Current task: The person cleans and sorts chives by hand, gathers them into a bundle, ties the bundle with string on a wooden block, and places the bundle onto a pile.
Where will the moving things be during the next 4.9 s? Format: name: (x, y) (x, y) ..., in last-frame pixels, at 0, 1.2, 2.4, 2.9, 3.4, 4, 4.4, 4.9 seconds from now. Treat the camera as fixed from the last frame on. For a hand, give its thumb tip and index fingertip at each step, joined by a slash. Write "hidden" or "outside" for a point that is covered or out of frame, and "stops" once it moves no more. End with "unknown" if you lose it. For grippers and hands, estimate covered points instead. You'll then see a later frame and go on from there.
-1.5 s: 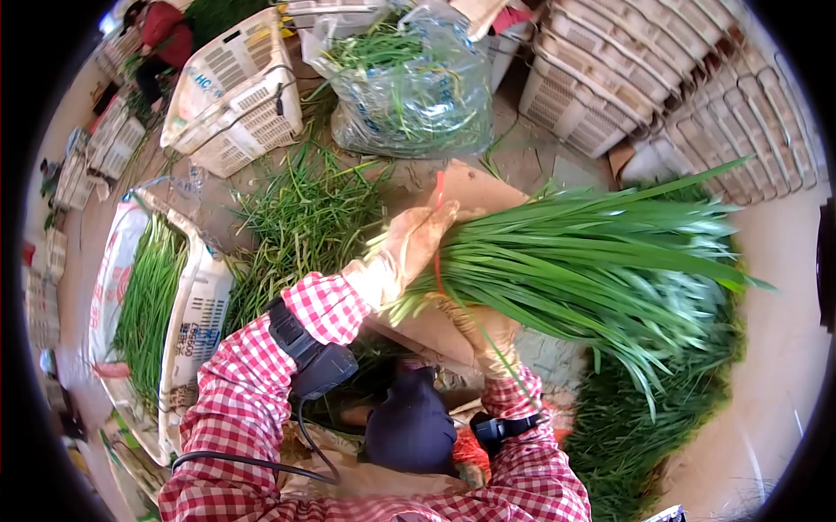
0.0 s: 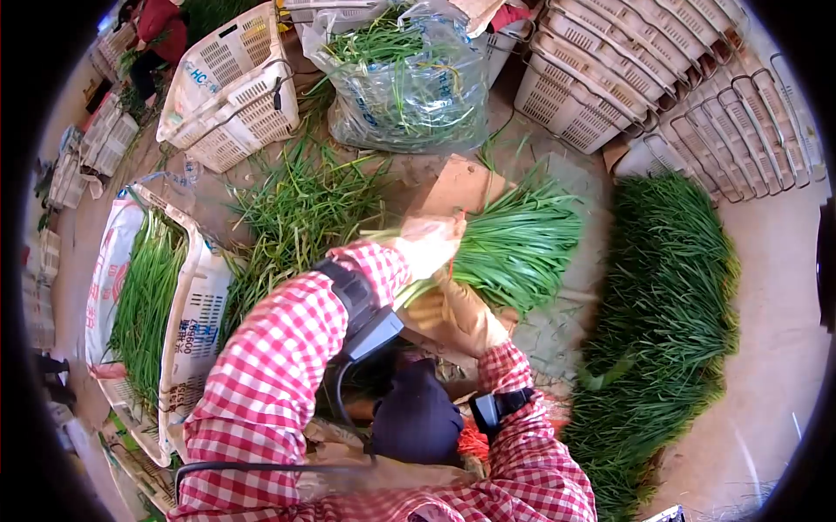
tied bundle of green chives: (490, 251) (499, 256) (518, 248) (511, 268) (565, 461) outside (607, 490) (167, 504)
left hand: (460, 229)/(452, 230) (458, 233)/(448, 232) (452, 299)/(438, 215) (442, 308)/(435, 242) (433, 303)/(469, 276) (402, 473)/(504, 483) unknown
right hand: (439, 276)/(420, 293) (416, 317)/(425, 311) (470, 236)/(455, 253) (445, 352)/(441, 343) (473, 436)/(580, 293) (543, 464)/(556, 444) (543, 410)/(550, 400) (641, 328)/(668, 294)

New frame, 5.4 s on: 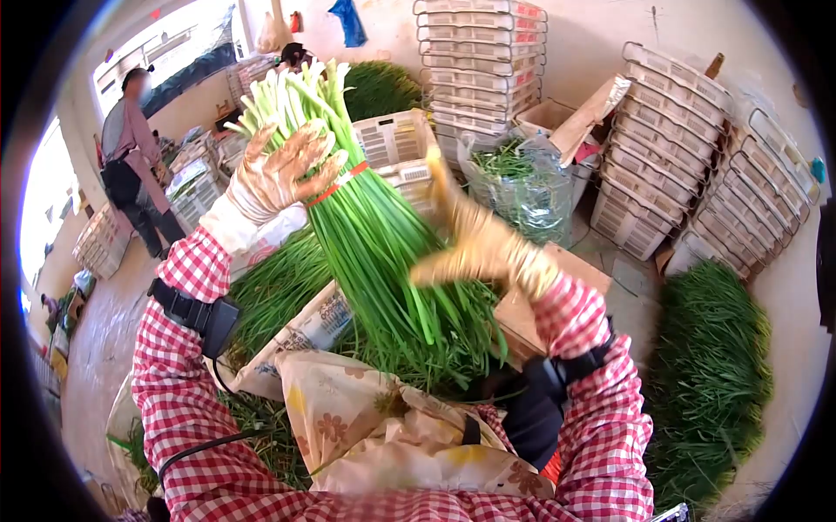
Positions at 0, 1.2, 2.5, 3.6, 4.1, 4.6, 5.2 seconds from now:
tied bundle of green chives: (372, 235) (703, 459) outside hidden hidden hidden hidden
strip of red plastic string: hidden hidden hidden (605, 480) (601, 454) (495, 197) (340, 244)
left hand: (306, 170)/(334, 160) (499, 191)/(544, 179) (484, 341)/(520, 333) (588, 449)/(584, 438) (607, 468)/(592, 478) (500, 171)/(497, 174) (345, 204)/(341, 212)
right hand: (424, 289)/(439, 169) (676, 480)/(716, 458) outside (599, 490)/(585, 490) (587, 484)/(577, 483) (584, 486)/(601, 474) (508, 285)/(505, 276)

